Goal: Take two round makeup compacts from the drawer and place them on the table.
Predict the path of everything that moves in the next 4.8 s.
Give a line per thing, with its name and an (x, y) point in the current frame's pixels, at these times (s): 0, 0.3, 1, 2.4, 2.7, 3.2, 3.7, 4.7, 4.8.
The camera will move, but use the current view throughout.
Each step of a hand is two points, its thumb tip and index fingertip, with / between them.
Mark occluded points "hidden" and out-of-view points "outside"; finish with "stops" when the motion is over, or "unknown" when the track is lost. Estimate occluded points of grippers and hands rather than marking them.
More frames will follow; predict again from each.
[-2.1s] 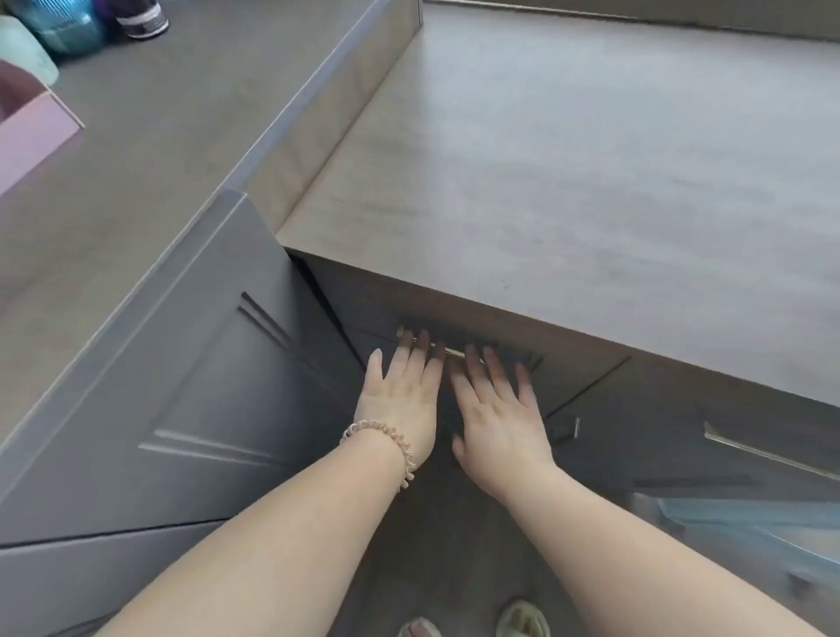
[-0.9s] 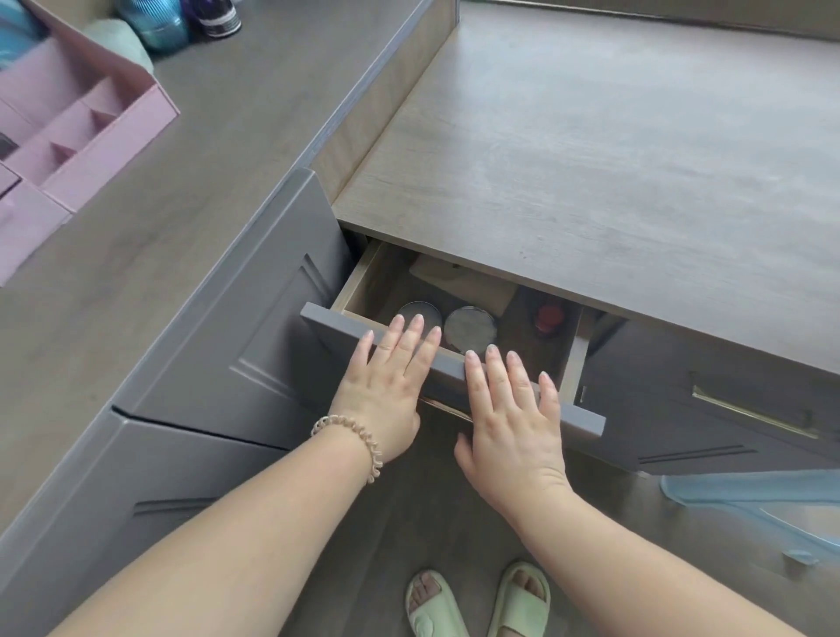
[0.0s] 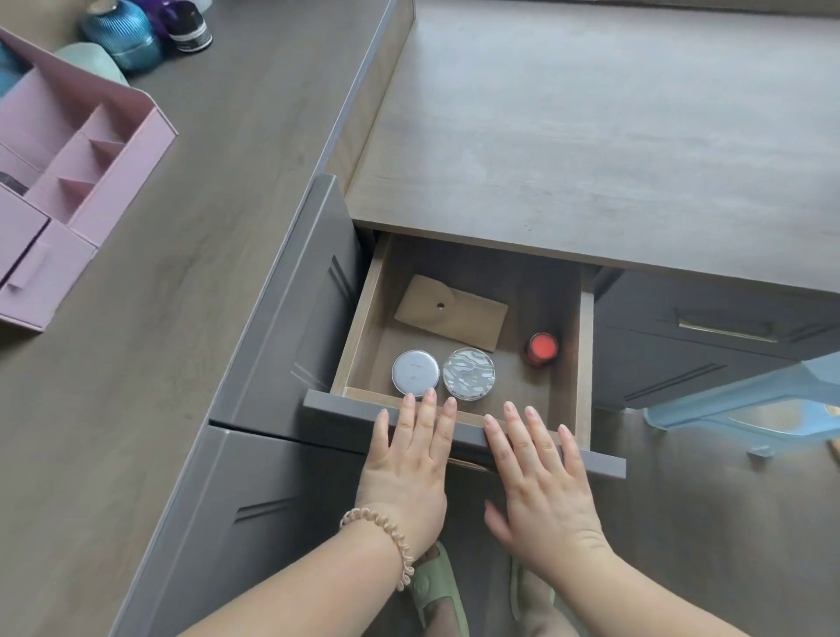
silver round compact: (415, 373) (415, 373) (415, 373) (761, 268) outside outside outside outside outside
clear marbled round compact: (469, 373) (469, 373) (464, 381) outside outside outside outside outside outside
left hand: (441, 458)/(446, 393) (431, 520)/(434, 415) (442, 387)/(435, 319) (754, 317)/(759, 214) outside outside outside outside (810, 249)/(768, 197)
right hand: (493, 522)/(495, 427) (480, 511)/(490, 427) (462, 395)/(452, 341) (796, 358)/outside outside outside outside outside outside

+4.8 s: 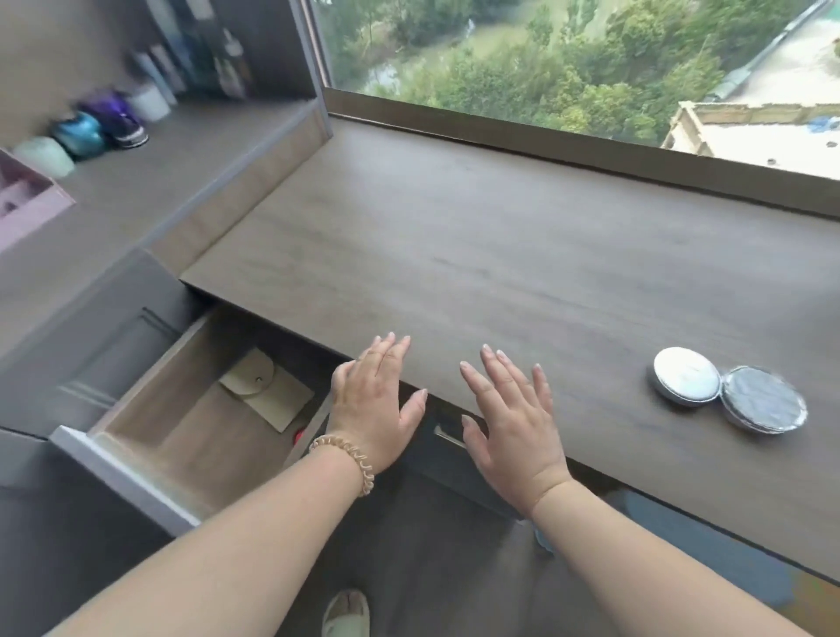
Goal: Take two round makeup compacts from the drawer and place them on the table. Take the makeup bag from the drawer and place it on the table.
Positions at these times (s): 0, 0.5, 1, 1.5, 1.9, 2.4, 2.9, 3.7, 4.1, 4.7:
beige makeup pouch: (266, 389) (266, 389) (260, 384) (234, 377) (276, 337) (687, 467) outside outside outside hidden
left hand: (424, 383)/(406, 332) (209, 398)/(210, 369) (232, 422)/(246, 382) (221, 379)/(206, 361) (265, 355)/(264, 318) (674, 523)/(648, 398) outside outside outside (415, 469)/(363, 396)
right hand: (467, 424)/(466, 365) (237, 398)/(240, 356) (265, 401)/(272, 367) (239, 407)/(232, 377) (287, 367)/(298, 326) (728, 526)/(775, 463) outside outside outside (444, 454)/(434, 392)

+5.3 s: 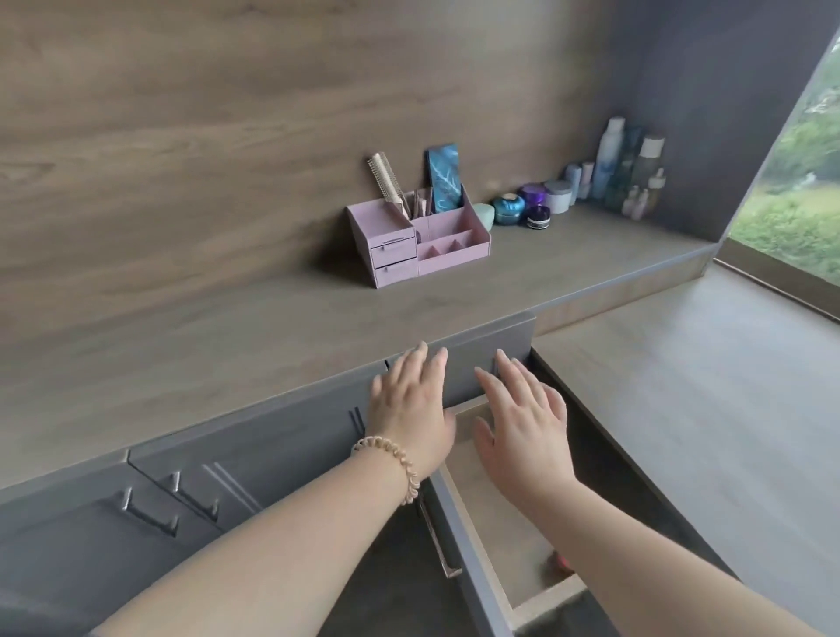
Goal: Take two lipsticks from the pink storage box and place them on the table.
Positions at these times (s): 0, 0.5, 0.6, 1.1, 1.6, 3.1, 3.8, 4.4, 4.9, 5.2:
small pink lower organizer drawer: (396, 272) (396, 272) (396, 272) (392, 274) (388, 279) (400, 288) (407, 293) stops
slim pink lipstick: hidden hidden hidden hidden hidden (380, 276) (384, 274) (388, 273) (471, 244) (656, 305)
black lipstick: hidden hidden hidden hidden hidden (395, 267) (402, 274) (398, 274) (504, 251) (694, 319)
left hand: (450, 397)/(442, 338) (387, 312)/(375, 271) (384, 308)/(374, 266) (364, 274)/(368, 239) (361, 267)/(369, 237) (373, 280)/(376, 251) (388, 287)/(382, 283) (387, 274)/(383, 271) (480, 262)/(476, 228) (662, 331)/(665, 289)
right hand: (477, 421)/(477, 370) (419, 313)/(414, 278) (408, 306)/(406, 271) (400, 297)/(390, 267) (401, 282)/(392, 273) (422, 279)/(411, 270) (406, 281)/(396, 277) (414, 280)/(411, 270) (510, 269)/(508, 254) (680, 337)/(692, 330)

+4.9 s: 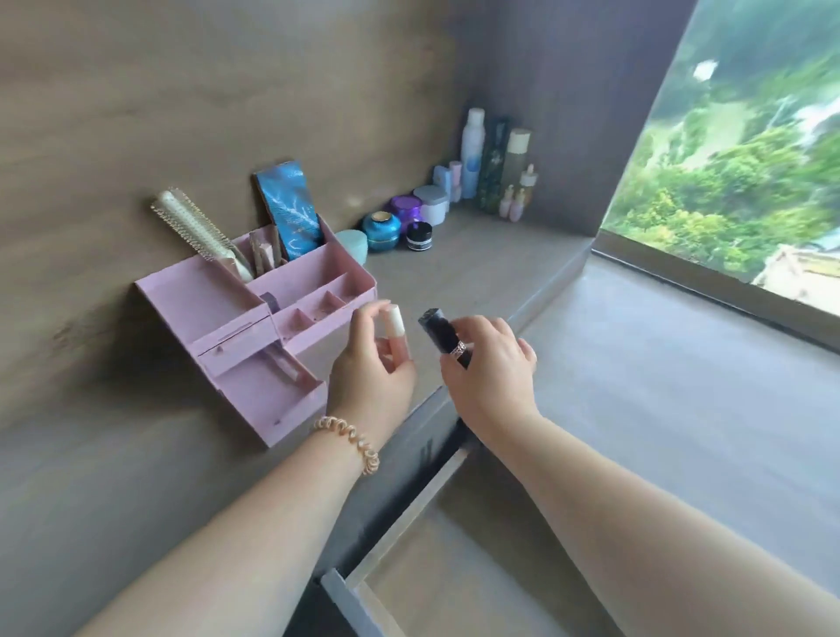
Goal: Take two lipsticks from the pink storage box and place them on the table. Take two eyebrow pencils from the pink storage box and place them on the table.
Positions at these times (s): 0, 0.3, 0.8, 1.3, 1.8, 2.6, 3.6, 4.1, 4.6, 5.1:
slim pink lipstick: (395, 335) (685, 404) outside outside outside hidden hidden hidden hidden hidden
black lipstick: (448, 338) (746, 427) outside outside outside hidden hidden hidden hidden hidden
left hand: (413, 355)/(396, 307) (696, 435)/(691, 377) outside outside outside outside (335, 429)/(305, 342) (290, 282)/(254, 222) (298, 283)/(248, 237) (300, 282)/(248, 238)
right hand: (455, 355)/(446, 331) (715, 436)/(727, 423) outside outside outside outside (413, 439)/(394, 372) (320, 279)/(303, 232) (313, 260)/(282, 223) (276, 240)/(275, 239)

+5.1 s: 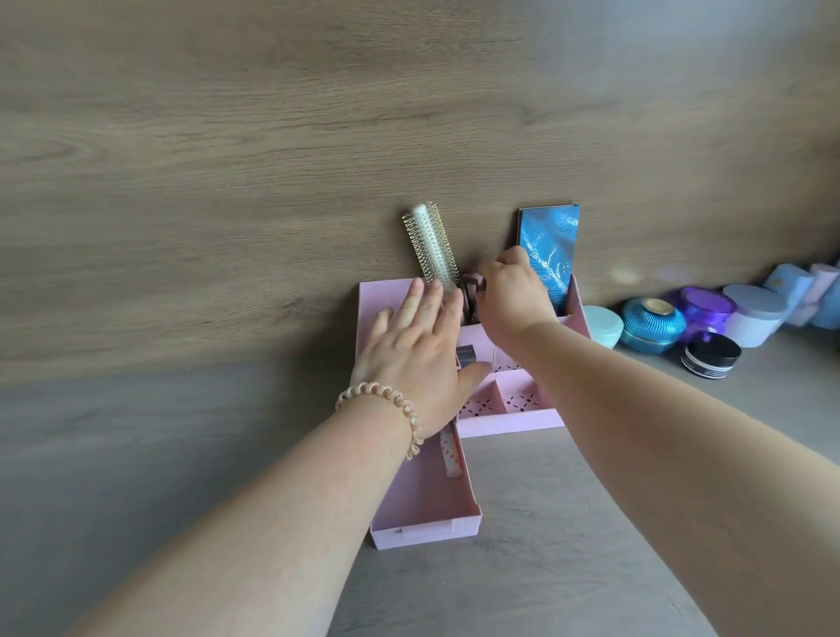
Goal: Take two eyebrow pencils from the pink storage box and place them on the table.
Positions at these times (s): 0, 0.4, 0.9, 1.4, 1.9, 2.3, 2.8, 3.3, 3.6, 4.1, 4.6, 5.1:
pair of brown eyebrow pencils: (470, 294) (474, 298) (500, 298) (621, 512) hidden hidden hidden hidden hidden hidden hidden hidden
left hand: (488, 352)/(454, 277) (485, 352)/(454, 280) (487, 357)/(449, 273) (552, 491)/(539, 461) unknown
right hand: (486, 287)/(485, 284) (470, 301)/(473, 293) (507, 263)/(516, 258) (679, 429)/(692, 428) unknown

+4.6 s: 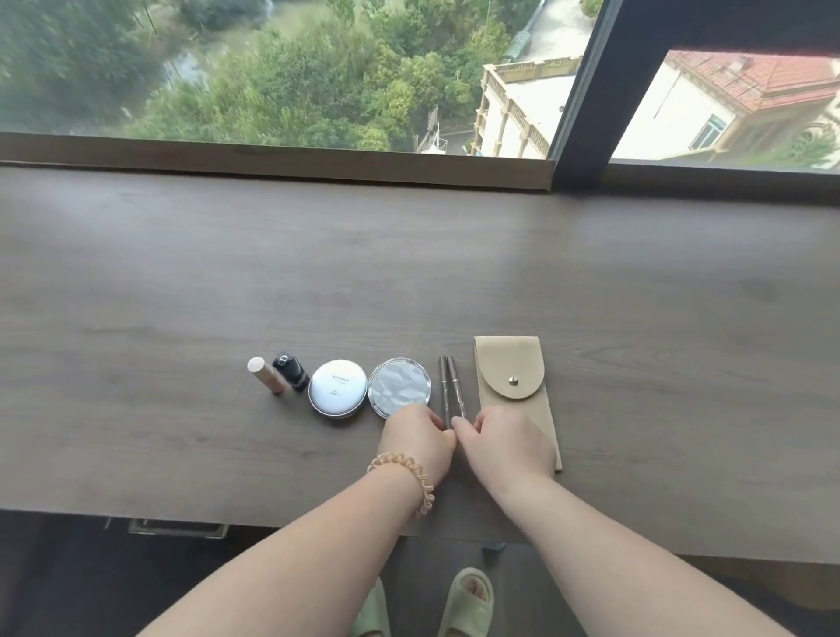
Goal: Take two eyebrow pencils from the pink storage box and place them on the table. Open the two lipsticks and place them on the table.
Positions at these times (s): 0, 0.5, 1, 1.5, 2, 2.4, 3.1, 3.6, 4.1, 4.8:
black lipstick: (291, 372) (291, 372) (291, 372) (297, 368) (269, 352) (216, 325) (310, 367) (191, 328) (205, 348) (221, 346)
black lipstick cap: hidden hidden hidden hidden hidden hidden outside (60, 345) (68, 340) (96, 323)
left hand: (450, 428)/(449, 442) (434, 435)/(425, 416) (290, 425)/(290, 416) (173, 401)/(174, 364) (184, 370)/(188, 344) (182, 298)/(193, 333) outside (168, 352)/(134, 342) (179, 346)/(131, 357) (192, 327)/(160, 329)
right hand: (464, 412)/(475, 432) (464, 421)/(468, 432) (337, 410)/(343, 414) (278, 372)/(295, 335) (239, 358)/(242, 346) (125, 354)/(160, 304) (249, 393)/(269, 397) (61, 405)/(148, 361) (118, 407)/(158, 372) (150, 384)/(204, 338)

